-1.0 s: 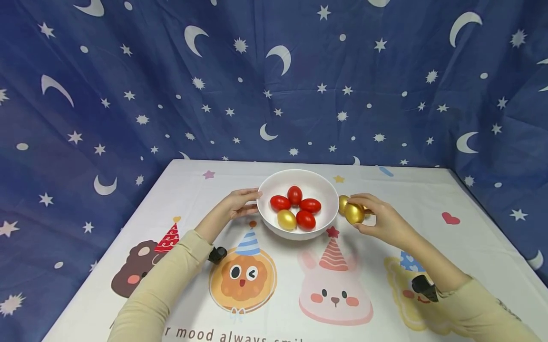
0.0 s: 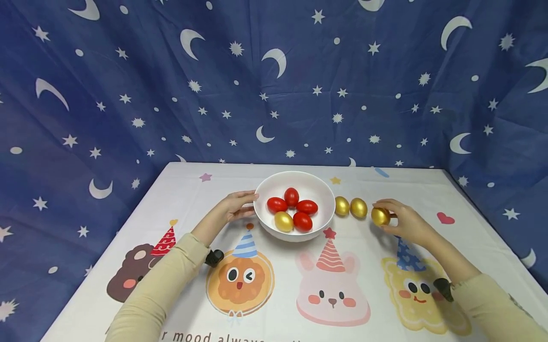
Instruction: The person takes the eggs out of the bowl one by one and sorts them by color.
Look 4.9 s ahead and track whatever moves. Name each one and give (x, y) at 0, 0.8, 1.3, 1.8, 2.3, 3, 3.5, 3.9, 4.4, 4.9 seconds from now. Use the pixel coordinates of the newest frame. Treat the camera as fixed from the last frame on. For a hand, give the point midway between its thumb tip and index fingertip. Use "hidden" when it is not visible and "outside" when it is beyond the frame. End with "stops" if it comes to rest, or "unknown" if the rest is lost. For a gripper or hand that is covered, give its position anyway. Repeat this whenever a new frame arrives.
right hand: (377, 217) (372, 210) (371, 208) (367, 207) (367, 205) (365, 201) (353, 196) (342, 193) (324, 199) (299, 209)

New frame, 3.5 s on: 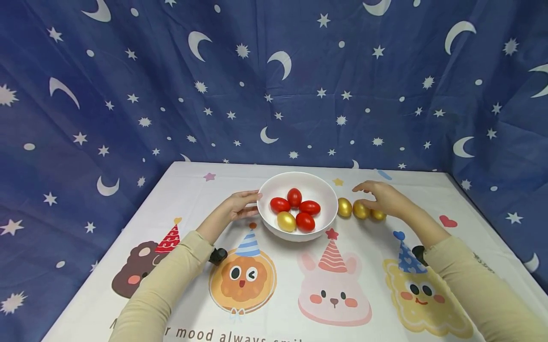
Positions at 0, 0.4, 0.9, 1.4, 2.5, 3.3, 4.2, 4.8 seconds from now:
right hand: (355, 197) (345, 194) (327, 199) (302, 209) (281, 214) (279, 221) stops

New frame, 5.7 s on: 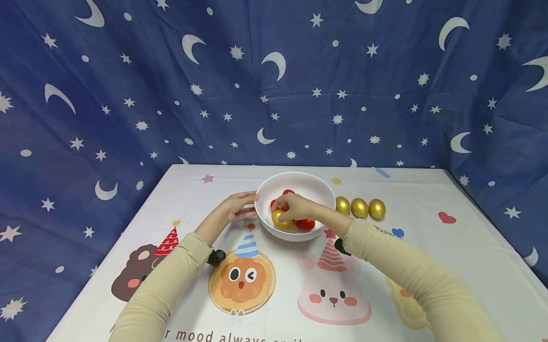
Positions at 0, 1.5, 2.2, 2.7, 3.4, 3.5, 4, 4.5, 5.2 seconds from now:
golden egg: (282, 219) (285, 208) (303, 210) (318, 214) (347, 215) (353, 214) (379, 209) (397, 207) (400, 204)
right hand: (275, 217) (282, 201) (299, 205) (316, 208) (343, 210) (350, 209) (375, 204) (393, 201) (394, 199)

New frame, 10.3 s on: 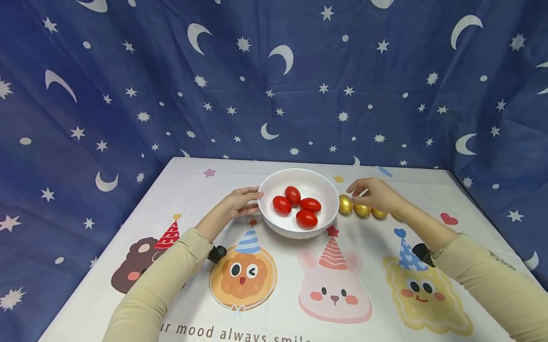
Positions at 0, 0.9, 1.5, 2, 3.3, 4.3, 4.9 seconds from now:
red egg: (307, 219) (307, 219) (307, 219) (304, 219) (300, 215) (309, 211) (317, 210)
right hand: (347, 199) (314, 205) (305, 210) (300, 216) (296, 218) (302, 213) (309, 212)

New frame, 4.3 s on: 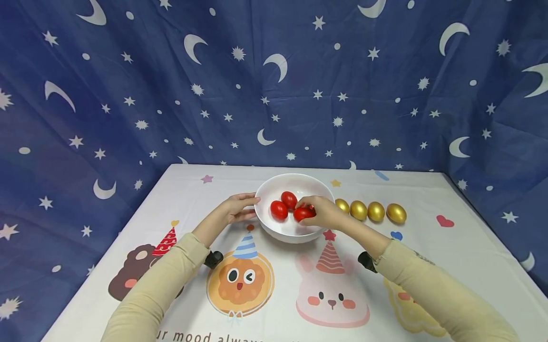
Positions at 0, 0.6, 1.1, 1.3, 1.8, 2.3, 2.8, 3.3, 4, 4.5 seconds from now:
red egg: (305, 215) (313, 214) (319, 216) (322, 218) (335, 219) (344, 224) (351, 226) (348, 232) (344, 232) (342, 231)
right hand: (298, 217) (305, 216) (311, 216) (315, 217) (327, 220) (339, 224) (346, 223) (341, 227) stops

